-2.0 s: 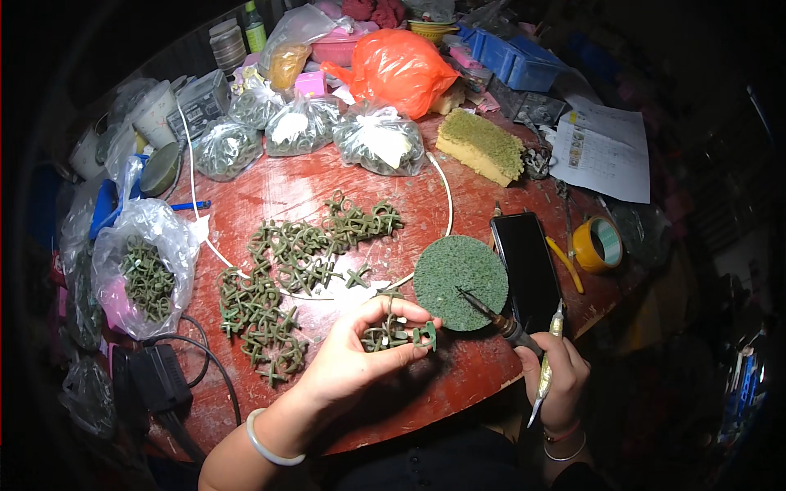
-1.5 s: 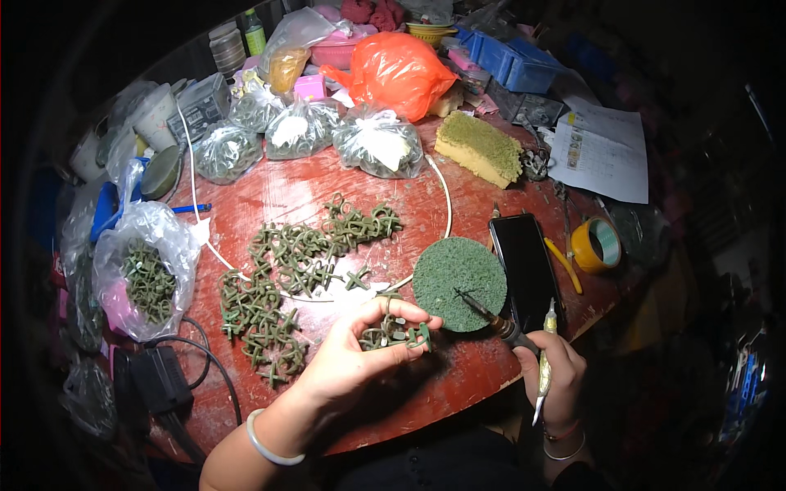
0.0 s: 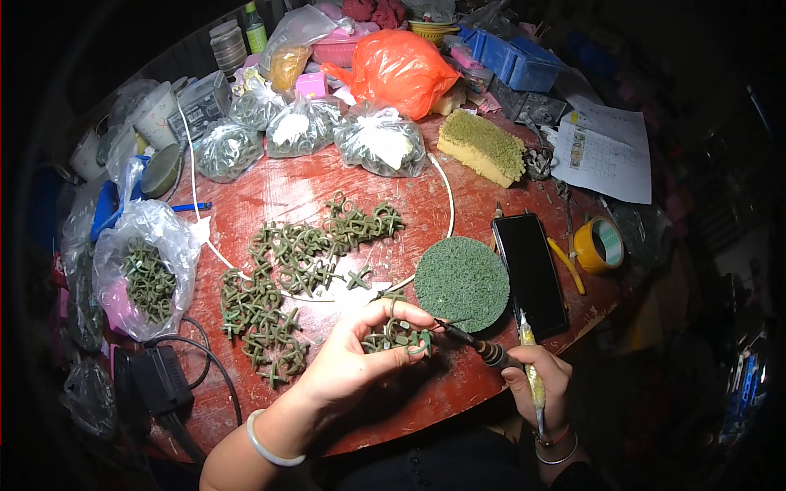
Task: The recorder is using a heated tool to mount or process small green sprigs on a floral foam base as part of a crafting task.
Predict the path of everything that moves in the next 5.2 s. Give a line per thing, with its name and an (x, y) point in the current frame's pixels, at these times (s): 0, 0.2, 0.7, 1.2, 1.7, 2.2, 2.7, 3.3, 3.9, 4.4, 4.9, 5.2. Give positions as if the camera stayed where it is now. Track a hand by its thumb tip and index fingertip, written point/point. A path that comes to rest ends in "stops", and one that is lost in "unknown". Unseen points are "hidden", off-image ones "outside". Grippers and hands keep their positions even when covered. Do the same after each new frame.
black soldering iron: (489, 351) (488, 351) (491, 349) (491, 349) (495, 347) (491, 349) (506, 345) (582, 342) (479, 352) (475, 345) (501, 338) (497, 343)
yellow-handled carving tool: (532, 366) (531, 366) (534, 366) (534, 366) (535, 366) (532, 366) (544, 362) (560, 339) (515, 334) (514, 330) (530, 327) (525, 326)
handful of small green sprigs: (394, 336) (393, 336) (394, 335) (394, 335) (394, 335) (394, 335) (394, 332) (389, 329) (390, 331) (386, 326) stops
left hand: (419, 358)/(420, 325) (419, 357)/(421, 324) (421, 354)/(424, 317) (424, 354)/(425, 317) (421, 350)/(425, 316) (421, 353)/(425, 319) (421, 348)/(419, 316) (424, 346)/(417, 315) (423, 349)/(423, 318) (419, 344)/(416, 315) (419, 340)/(412, 308) (417, 337)/(412, 307)
right hand: (499, 369)/(513, 356) (497, 370)/(512, 357) (499, 367)/(514, 357) (499, 367)/(514, 356) (502, 366)/(516, 356) (498, 367)/(514, 356) (512, 361)/(527, 351) (529, 350)/(526, 322) (462, 352)/(459, 335) (466, 343)/(459, 333) (477, 334)/(471, 326) (470, 345)/(465, 337)

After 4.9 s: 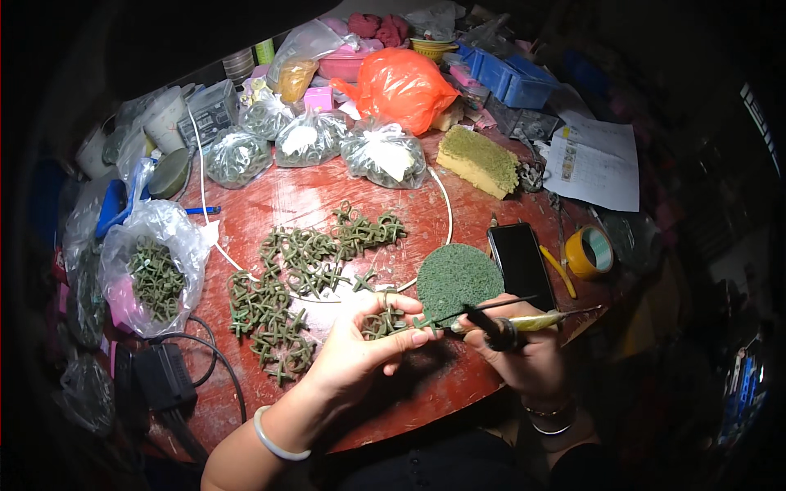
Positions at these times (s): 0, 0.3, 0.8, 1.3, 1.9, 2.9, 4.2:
black soldering iron: (499, 334) (495, 339) (525, 335) (478, 355) (525, 354) (464, 317) (495, 329)
yellow-handled carving tool: (526, 323) (520, 323) (540, 327) (510, 340) (547, 355) (508, 331) (529, 346)
right hand: (477, 331)/(471, 323) (470, 342)/(466, 335) (483, 341)/(483, 329) (464, 347)/(458, 334) (497, 354)/(511, 335) (459, 338)/(482, 314) (496, 348)/(510, 332)

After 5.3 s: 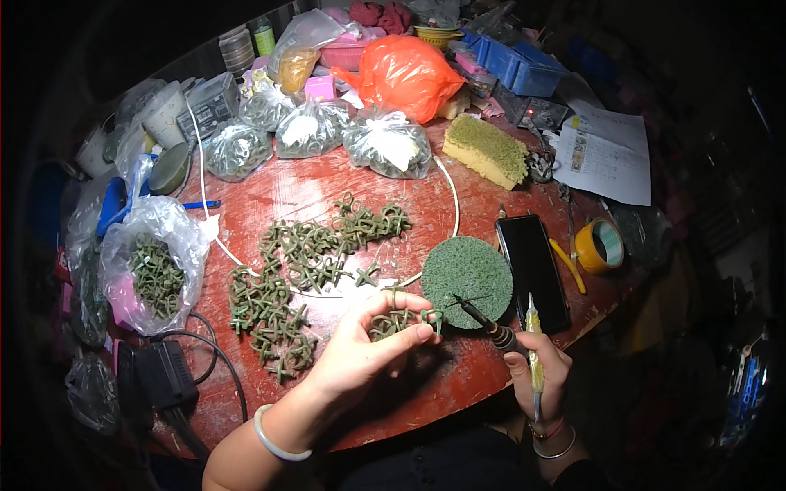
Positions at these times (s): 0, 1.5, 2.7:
handful of small green sprigs: (400, 324) (398, 340) hidden
left hand: (427, 328)/(427, 307) (411, 352)/(406, 331) (131, 235)/(123, 240)

